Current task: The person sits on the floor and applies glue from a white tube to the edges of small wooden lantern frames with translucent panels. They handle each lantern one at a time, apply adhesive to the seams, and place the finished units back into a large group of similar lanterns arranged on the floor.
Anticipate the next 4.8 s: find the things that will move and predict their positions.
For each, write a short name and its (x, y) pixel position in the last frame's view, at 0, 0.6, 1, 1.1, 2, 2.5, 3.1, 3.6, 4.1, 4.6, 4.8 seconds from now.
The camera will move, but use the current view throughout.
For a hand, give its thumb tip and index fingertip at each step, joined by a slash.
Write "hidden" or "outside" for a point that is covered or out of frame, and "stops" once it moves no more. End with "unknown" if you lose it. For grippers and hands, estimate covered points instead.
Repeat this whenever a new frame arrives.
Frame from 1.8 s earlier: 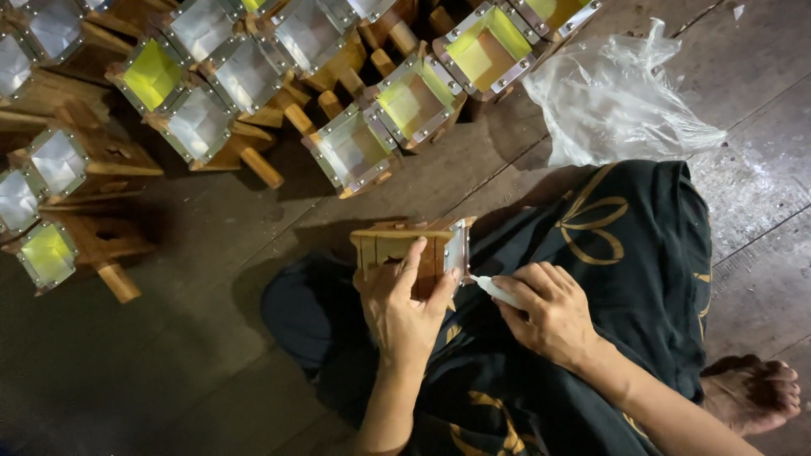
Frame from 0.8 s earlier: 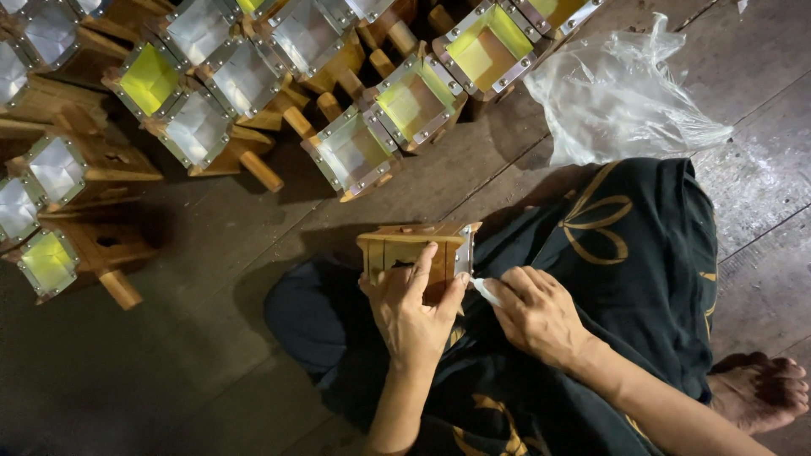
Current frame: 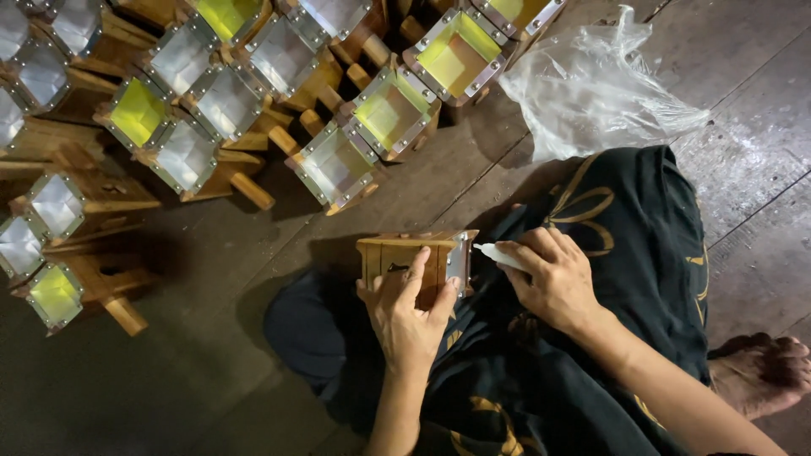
wooden lantern with translucent panel: (417, 263) (418, 264) (421, 261) (423, 260) (446, 266) (462, 259) (469, 258) (461, 255) (449, 266) stops
white glue tube: (504, 256) (496, 255) (503, 250) (513, 243) (524, 221) (505, 210) (510, 211) (502, 210) (503, 216) (494, 217) (492, 217)
left hand: (457, 282)/(426, 251) (461, 282)/(432, 252) (460, 281)/(430, 245) (449, 273)/(426, 241) (421, 232)/(421, 216) (442, 220)/(444, 217) (453, 219)/(456, 219) (437, 215)/(443, 214) (433, 226)/(446, 222) stops
right hand: (502, 258)/(498, 248) (495, 257)/(493, 250) (500, 252)/(499, 245) (509, 250)/(511, 236) (524, 220)/(522, 209) (500, 215)/(497, 213) (504, 212)/(504, 218) (513, 210)/(512, 205) (520, 211)/(501, 209) (491, 219)/(483, 221) (490, 220)/(481, 220)

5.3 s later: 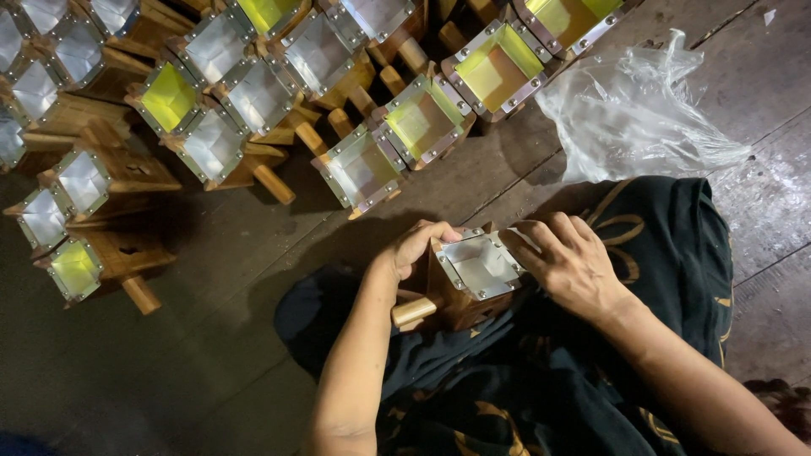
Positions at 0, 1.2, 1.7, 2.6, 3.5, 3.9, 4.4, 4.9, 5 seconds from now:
wooden lantern with translucent panel: (471, 277) (462, 275) (384, 273) (403, 270) (401, 269) (397, 267) (395, 273) (396, 286) (395, 287)
white glue tube: (525, 239) (590, 252) (478, 348) (451, 358) (447, 347) (451, 341) (513, 307) (495, 307) (492, 308)
left hand: (454, 235)/(465, 233) (426, 318)/(398, 274) (385, 335)/(348, 317) (395, 345)/(359, 322) (411, 343)/(370, 331) (407, 337)/(370, 332) (416, 341)/(378, 347) (438, 334)/(394, 350) (442, 334)/(395, 349)
right hand: (517, 244)/(513, 243) (582, 267)/(592, 235) (481, 364)/(477, 329) (457, 367)/(448, 343) (471, 358)/(449, 337) (477, 350)/(453, 335) (515, 309)/(516, 295) (502, 316)/(499, 301) (497, 314)/(494, 300)

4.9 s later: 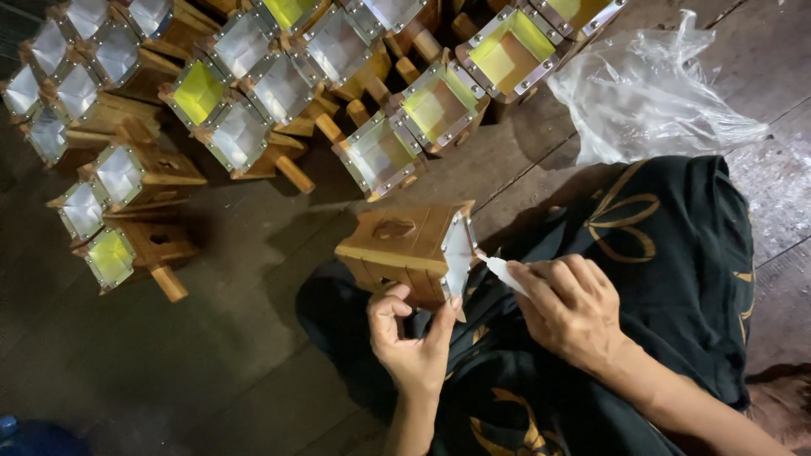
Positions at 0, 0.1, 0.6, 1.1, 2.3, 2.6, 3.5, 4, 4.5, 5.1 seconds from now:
wooden lantern with translucent panel: (411, 256) (410, 257) (411, 258) (414, 260) (417, 270) (416, 271) (345, 248) (319, 222) (320, 227) (315, 216)
white glue tube: (507, 274) (504, 275) (494, 276) (491, 282) (499, 263) (496, 263) (550, 224) (551, 211) (548, 198) (535, 205)
left hand: (452, 301)/(409, 316) (456, 302)/(411, 316) (465, 301)/(420, 319) (464, 302)/(423, 313) (459, 303)/(434, 280) (459, 303)/(435, 280) (324, 282)/(300, 293) (295, 250)/(283, 254) (294, 247)/(299, 240) (282, 219)/(281, 200)
right hand: (514, 282)/(511, 266) (509, 281)/(506, 266) (504, 282)/(497, 267) (500, 285)/(495, 271) (501, 266)/(500, 251) (503, 263)/(498, 255) (546, 236)/(552, 217) (545, 222)/(551, 208) (545, 211)/(555, 200) (532, 217)/(537, 207)

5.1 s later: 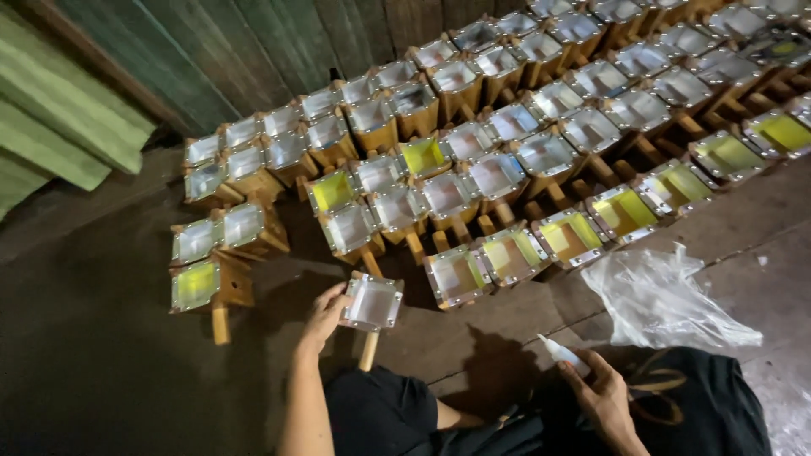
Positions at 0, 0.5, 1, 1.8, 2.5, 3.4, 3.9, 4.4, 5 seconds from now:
wooden lantern with translucent panel: (373, 305) (380, 295) (382, 301) (397, 300) (396, 294) (400, 287) stops
white glue tube: (565, 356) (564, 358) (565, 357) (558, 361) (556, 358) hidden hidden (559, 324) (559, 324)
wooden lantern with translucent panel: (252, 227) (252, 227) (252, 227) (252, 227) (252, 227) (252, 227) (252, 227) (259, 234) (368, 337)
left hand: (349, 298)/(348, 283) (407, 314)/(352, 267) (374, 343)/(380, 261) (361, 305)/(321, 302) (383, 303)/(376, 291) (272, 293)/(249, 282) (241, 252)/(233, 250) (263, 240)/(260, 235) (386, 378)/(377, 352)

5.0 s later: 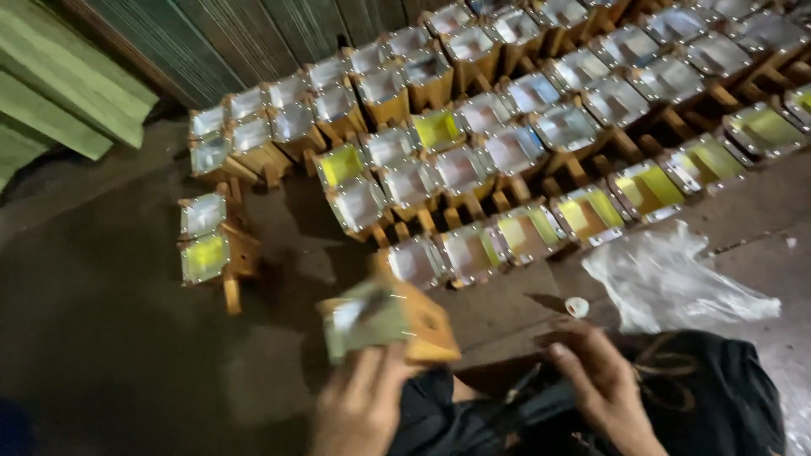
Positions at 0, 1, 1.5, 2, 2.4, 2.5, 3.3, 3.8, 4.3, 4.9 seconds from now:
white glue tube: (577, 307) (577, 307) (577, 307) (577, 307) (577, 307) (604, 307) (579, 434) (575, 438) (572, 438) (582, 435)
wooden lantern with translucent panel: (387, 323) (514, 388) (511, 390) (516, 364) (522, 346) (518, 344) (524, 341) stops
left hand: (405, 364)/(396, 338) (497, 389)/(479, 361) (484, 391)/(459, 373) (499, 391)/(467, 360) (508, 383)/(473, 367) (505, 383)/(473, 367) (528, 401)/(494, 393) (530, 405)/(495, 398) stops
right hand: (558, 351)/(551, 331) (546, 404)/(545, 370) (540, 393)/(541, 370) (570, 322)/(593, 301) (567, 307)/(572, 302) (592, 311)/(595, 309) (566, 442)/(573, 416) (563, 442)/(569, 421) (563, 442)/(566, 423) (572, 443)/(578, 417)

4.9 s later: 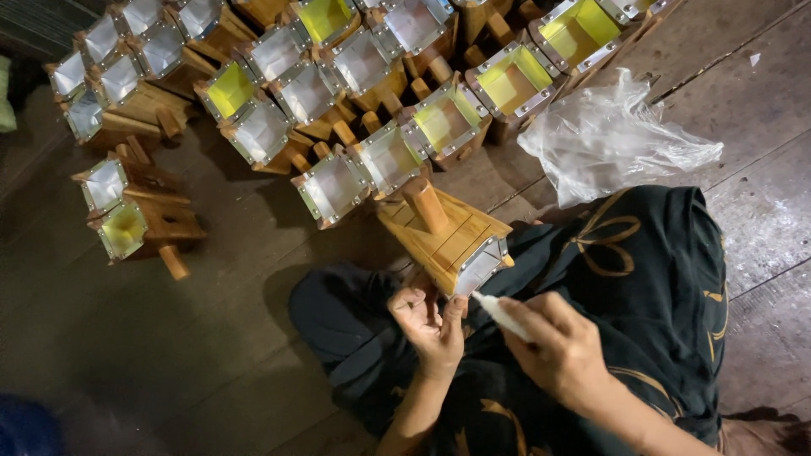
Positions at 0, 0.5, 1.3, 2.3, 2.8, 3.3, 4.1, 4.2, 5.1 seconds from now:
white glue tube: (504, 317) (498, 325) (544, 286) (552, 288) (553, 289) (560, 284) (559, 238) (550, 237) (537, 229)
wooden lantern with translucent panel: (447, 238) (449, 238) (449, 237) (470, 244) (471, 243) (468, 240) (465, 291) (469, 288) (476, 287)
left hand: (457, 299)/(426, 301) (466, 303)/(430, 305) (461, 300)/(426, 301) (477, 313)/(441, 311) (477, 311)/(442, 311) (480, 308)/(442, 307) (469, 240)/(460, 230) (479, 242)/(471, 236) (492, 234)/(490, 245)
right hand: (503, 325)/(503, 300) (494, 328)/(493, 310) (532, 295)/(540, 272) (535, 297)/(542, 274) (537, 296)/(540, 273) (541, 294)/(547, 271) (544, 240)/(537, 236) (539, 240)/(529, 240) (542, 236)/(525, 242)

